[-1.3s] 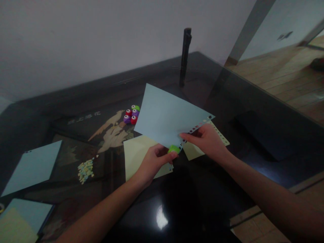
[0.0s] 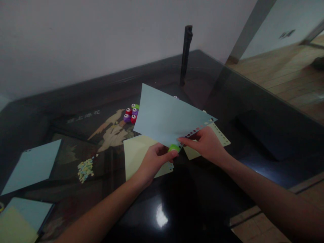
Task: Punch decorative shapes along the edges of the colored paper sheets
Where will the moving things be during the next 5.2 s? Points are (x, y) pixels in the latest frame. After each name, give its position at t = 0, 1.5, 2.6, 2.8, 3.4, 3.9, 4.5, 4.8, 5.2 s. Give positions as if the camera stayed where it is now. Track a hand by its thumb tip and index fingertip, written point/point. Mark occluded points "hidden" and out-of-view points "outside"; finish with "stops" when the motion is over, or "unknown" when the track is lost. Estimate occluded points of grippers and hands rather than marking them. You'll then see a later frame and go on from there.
light blue paper sheet with punched edge: (170, 116) (169, 115) (177, 108) (183, 101) (185, 98) (190, 93) (211, 84) (213, 82) (208, 85)
green craft punch: (174, 149) (173, 150) (173, 144) (172, 145) (171, 146) (168, 143) (162, 129) (161, 117) (160, 108)
left hand: (178, 151)/(176, 150) (178, 151)/(176, 152) (179, 149)/(176, 143) (178, 151)/(176, 140) (171, 151)/(175, 139) (170, 149)/(172, 136) (165, 132)/(165, 123) (166, 118)/(164, 115) (165, 109)/(163, 108)
right hand: (179, 139)/(180, 141) (178, 140)/(179, 143) (181, 133)/(184, 138) (185, 128)/(189, 135) (187, 127)/(191, 134) (190, 123)/(193, 131) (208, 108)/(207, 112) stops

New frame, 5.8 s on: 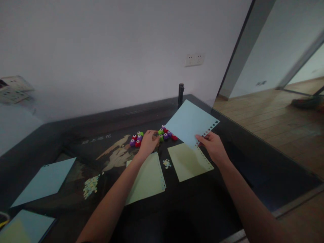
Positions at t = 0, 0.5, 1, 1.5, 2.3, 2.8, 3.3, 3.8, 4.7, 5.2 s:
light blue paper sheet with punched edge: (191, 124) (174, 144) (185, 151) (188, 158) (187, 158) (187, 159) (183, 161) stops
left hand: (159, 137)/(160, 134) (161, 135)/(161, 128) (168, 145)/(169, 137) (171, 151)/(173, 146) (170, 152)/(173, 148) (170, 152)/(172, 148) (171, 152)/(173, 150) (136, 157)/(139, 155) (134, 169)/(135, 159) (134, 169)/(135, 160)
right hand: (194, 136)/(195, 135) (187, 150)/(187, 149) (194, 145)/(193, 143) (198, 150)/(196, 143) (197, 153)/(196, 145) (197, 153)/(195, 143) (198, 152)/(195, 149) (178, 150)/(177, 151) (157, 159)/(157, 154) (157, 159)/(157, 154)

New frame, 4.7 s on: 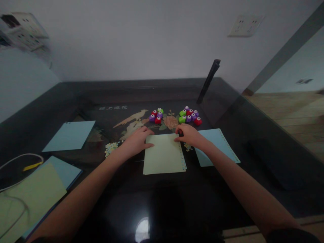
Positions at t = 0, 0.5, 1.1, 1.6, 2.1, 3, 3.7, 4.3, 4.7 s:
pale yellow paper sheet with punched edge: (164, 153) (164, 152) (164, 152) (166, 142) (163, 126) (157, 124) (134, 111) (142, 114) (170, 130)
purple craft punch: (159, 115) (159, 115) (159, 115) (159, 115) hidden hidden (160, 115) (172, 115) (196, 146)
left hand: (152, 144)/(154, 135) (153, 144)/(153, 135) (152, 144)/(155, 135) (156, 137)/(157, 137) (156, 138)/(157, 134) (154, 134)/(154, 130) (137, 121)/(136, 119) (145, 124)/(145, 123) (172, 145)/(171, 145)
right hand: (176, 140)/(177, 134) (176, 140)/(177, 135) (176, 139)/(177, 136) (180, 127)/(182, 124) (185, 115)/(182, 119) (164, 111)/(161, 112) (156, 115)/(163, 115) (172, 115)/(172, 115) (195, 148)/(194, 140)

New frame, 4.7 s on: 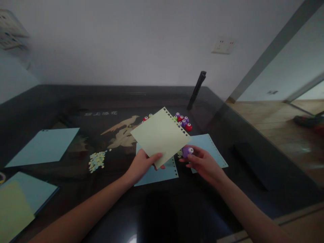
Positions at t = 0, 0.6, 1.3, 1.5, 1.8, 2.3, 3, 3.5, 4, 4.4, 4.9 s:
left hand: (164, 153)/(163, 152) (161, 155)/(158, 158) (162, 156)/(160, 157) (163, 157)/(160, 156) (163, 157)/(160, 158) (163, 158)/(160, 158) (163, 158)/(161, 158) (163, 158)/(161, 160) (163, 158)/(162, 159) (163, 159)/(161, 162) (162, 160)/(161, 163)

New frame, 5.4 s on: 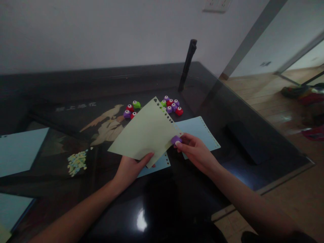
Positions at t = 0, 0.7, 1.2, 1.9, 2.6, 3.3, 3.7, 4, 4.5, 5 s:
left hand: (151, 153)/(151, 156) (151, 153)/(151, 156) (151, 153)/(150, 152) (151, 153)/(151, 149) (150, 152)/(149, 148) (151, 153)/(149, 145) stops
right hand: (175, 144)/(176, 142) (178, 141)/(177, 135) (178, 142)/(177, 136) (177, 141)/(178, 137) (177, 142)/(177, 135) (177, 141)/(177, 137) stops

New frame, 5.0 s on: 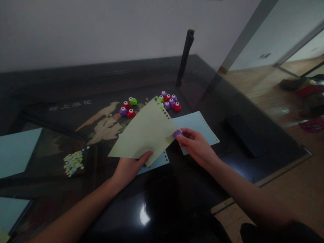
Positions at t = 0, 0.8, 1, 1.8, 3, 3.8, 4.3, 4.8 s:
pale yellow paper sheet with punched edge: (147, 133) (147, 132) (147, 133) (147, 133) (145, 131) (137, 125) stops
purple craft punch: (178, 134) (178, 134) (178, 134) (178, 134) (175, 134) (177, 135) (174, 142) (175, 143)
left hand: (149, 151)/(147, 142) (149, 151)/(147, 143) (149, 151)/(147, 143) (149, 151)/(147, 146) (148, 151)/(146, 143) (148, 147)/(148, 150) stops
right hand: (176, 136)/(176, 134) (176, 136)/(176, 135) (175, 136)/(176, 135) (176, 136)/(177, 134) (174, 135)/(174, 133) (181, 128)/(172, 132) (170, 149)/(167, 139) (173, 152)/(168, 141)

